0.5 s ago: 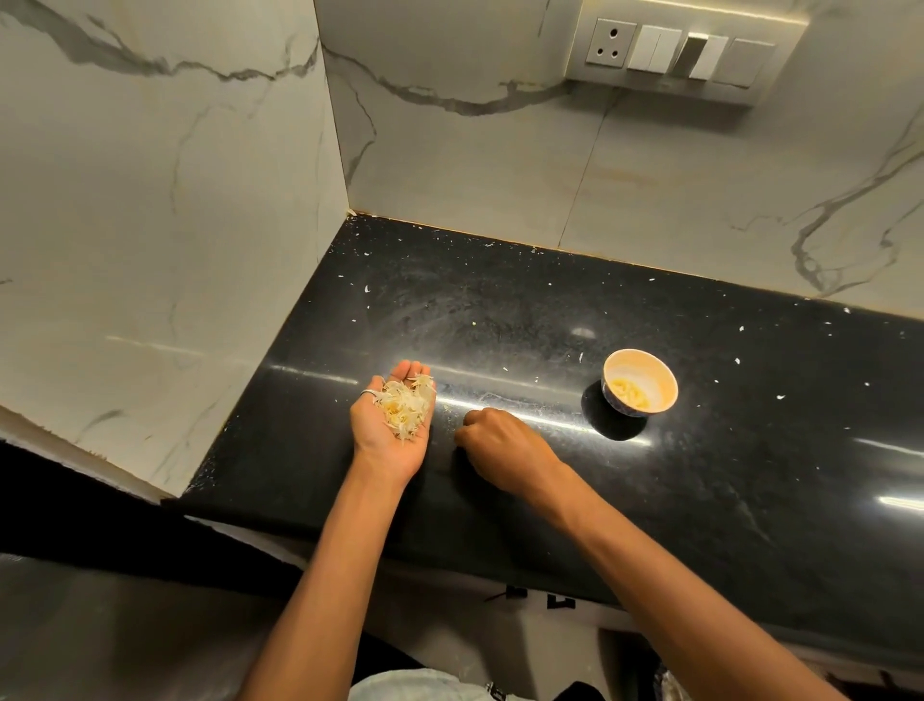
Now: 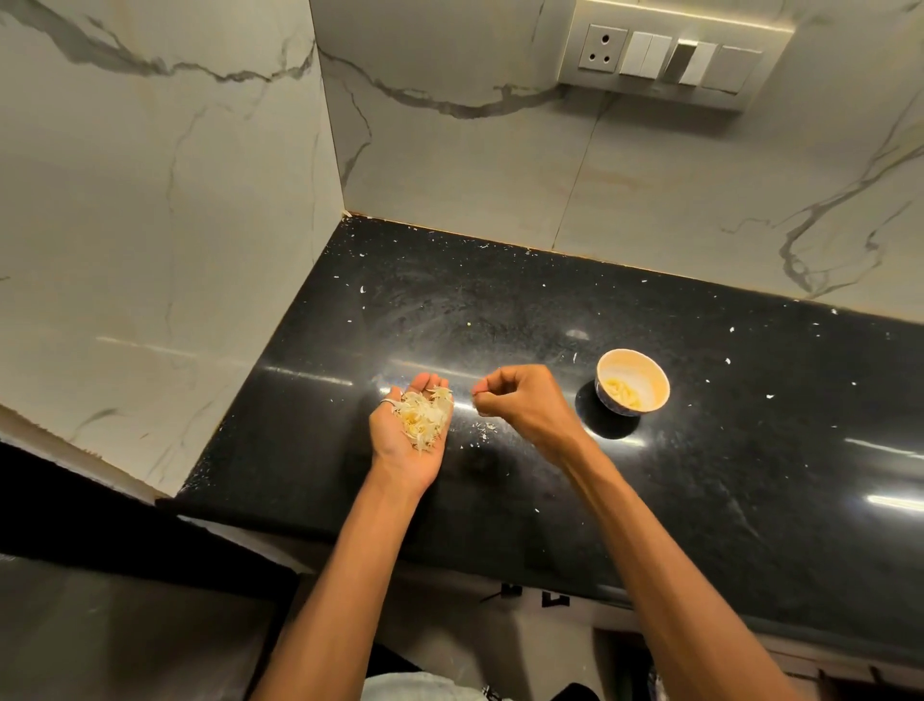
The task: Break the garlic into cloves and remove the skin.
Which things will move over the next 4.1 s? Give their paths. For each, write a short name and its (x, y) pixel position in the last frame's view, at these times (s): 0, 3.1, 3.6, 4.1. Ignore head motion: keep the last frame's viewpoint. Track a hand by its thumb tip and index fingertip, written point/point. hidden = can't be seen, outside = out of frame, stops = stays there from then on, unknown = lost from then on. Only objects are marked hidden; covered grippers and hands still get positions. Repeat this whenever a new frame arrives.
handful of garlic skins: (422, 415) outside outside hidden
right hand: (477, 405)/(475, 401) outside outside outside

